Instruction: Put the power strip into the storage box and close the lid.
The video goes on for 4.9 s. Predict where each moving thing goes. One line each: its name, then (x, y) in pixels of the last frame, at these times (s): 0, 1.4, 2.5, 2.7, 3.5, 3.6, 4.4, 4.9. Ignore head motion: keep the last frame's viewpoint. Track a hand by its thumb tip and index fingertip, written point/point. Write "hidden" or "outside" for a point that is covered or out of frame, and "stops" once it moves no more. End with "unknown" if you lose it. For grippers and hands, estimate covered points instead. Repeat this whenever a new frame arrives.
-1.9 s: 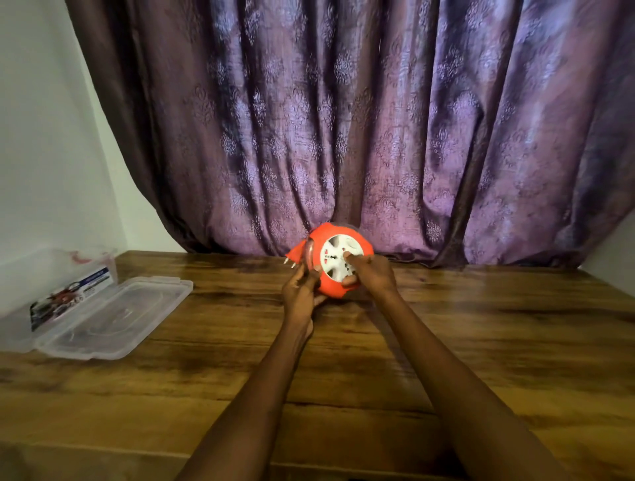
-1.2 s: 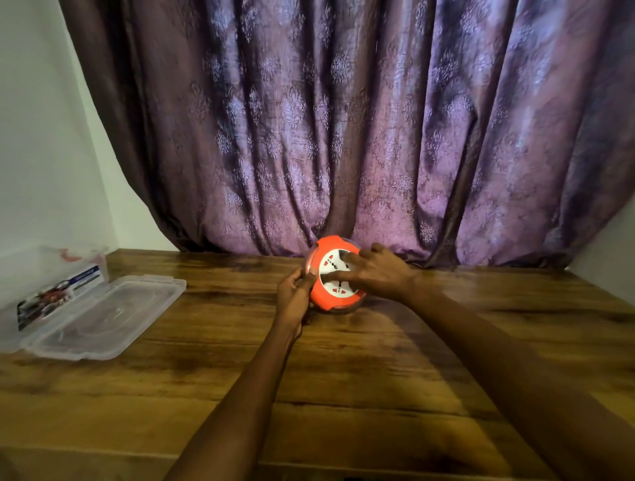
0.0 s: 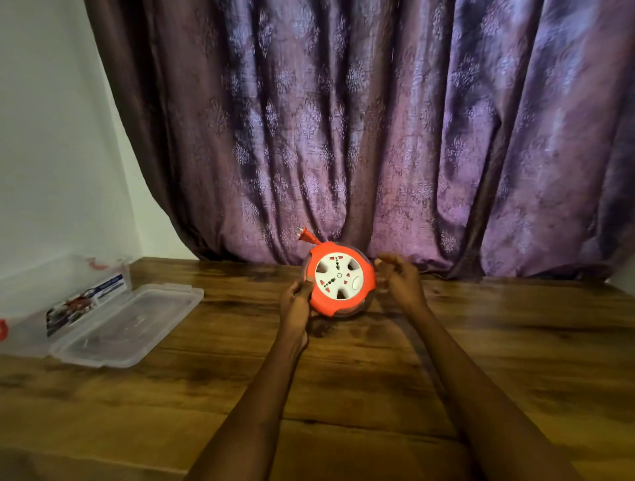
orange and white round power strip reel: (339, 278) (223, 306) (403, 232) (397, 248) (380, 281) stops
clear plastic storage box: (60, 303) (54, 302) (358, 293) (364, 295) stops
left hand: (314, 283)/(318, 282) (47, 315)/(29, 317) (317, 286)/(316, 281) (324, 291)/(321, 281) (332, 286)/(308, 262) (332, 287)/(307, 263) (300, 278)/(292, 268) (177, 321)/(165, 320)
right hand: (379, 264)/(375, 261) (248, 300)/(245, 315) (413, 233)/(411, 237) (405, 236)/(404, 236) (372, 252)/(369, 251) (370, 253)/(367, 252) (390, 256)/(379, 256) (332, 264)/(320, 264)

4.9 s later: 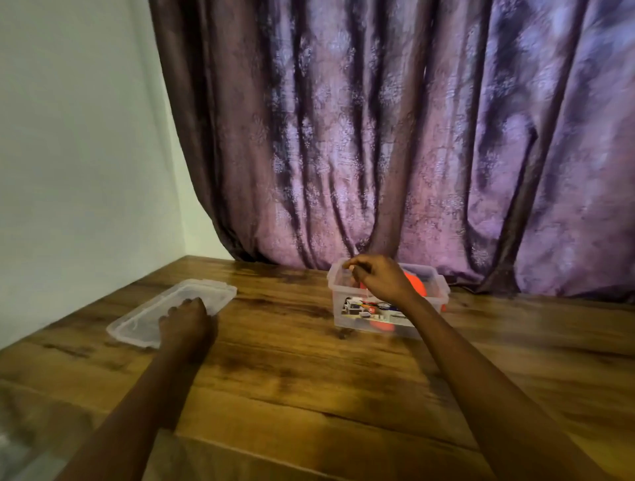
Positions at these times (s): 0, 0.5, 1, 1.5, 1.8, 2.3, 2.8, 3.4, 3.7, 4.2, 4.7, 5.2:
orange and white round power strip reel: (405, 292) (405, 292) (405, 292) (405, 292) (405, 292) (405, 292) (405, 292) (405, 292) (405, 292) (405, 292) (405, 292) (387, 285)
clear plastic lid: (174, 309) (236, 264) (346, 250) (387, 234) (386, 246) (385, 275) stops
left hand: (212, 312)/(201, 311) (239, 293)/(238, 281) (322, 275)/(324, 266) (328, 245)/(315, 222) (324, 232)/(333, 226) (329, 256)/(343, 260) (334, 270)/(339, 273) (321, 261)/(341, 275) (311, 264)/(326, 274) (331, 271)/(329, 268) (337, 281)/(332, 260) (342, 283)/(344, 274)
right hand: (355, 269)/(343, 268) (350, 272)/(344, 251) (402, 260)/(395, 244) (444, 249)/(450, 237) (453, 248)/(449, 251) (446, 281)/(439, 290) (438, 283)/(432, 283) (455, 276)/(433, 295) (462, 278)/(445, 287) (426, 282)/(421, 276) (428, 291)/(436, 269) (411, 291)/(421, 276)

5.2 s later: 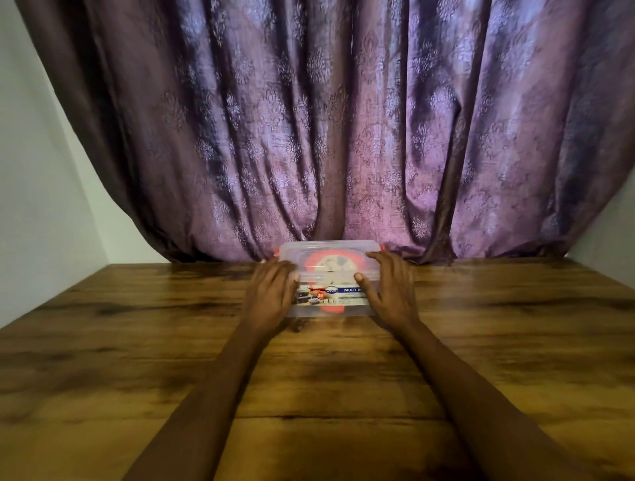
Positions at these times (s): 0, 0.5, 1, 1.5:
orange and white round power strip reel: (334, 274) (248, 275) (73, 301) outside
clear plastic storage box: (330, 289) (245, 293) (69, 319) outside
clear plastic lid: (330, 260) (242, 264) (66, 289) outside
left hand: (291, 275)/(292, 265) (239, 295)/(224, 290) (61, 320)/(45, 316) outside
right hand: (361, 274)/(370, 257) (290, 270)/(290, 254) (121, 287)/(135, 265) (50, 291)/(70, 268)

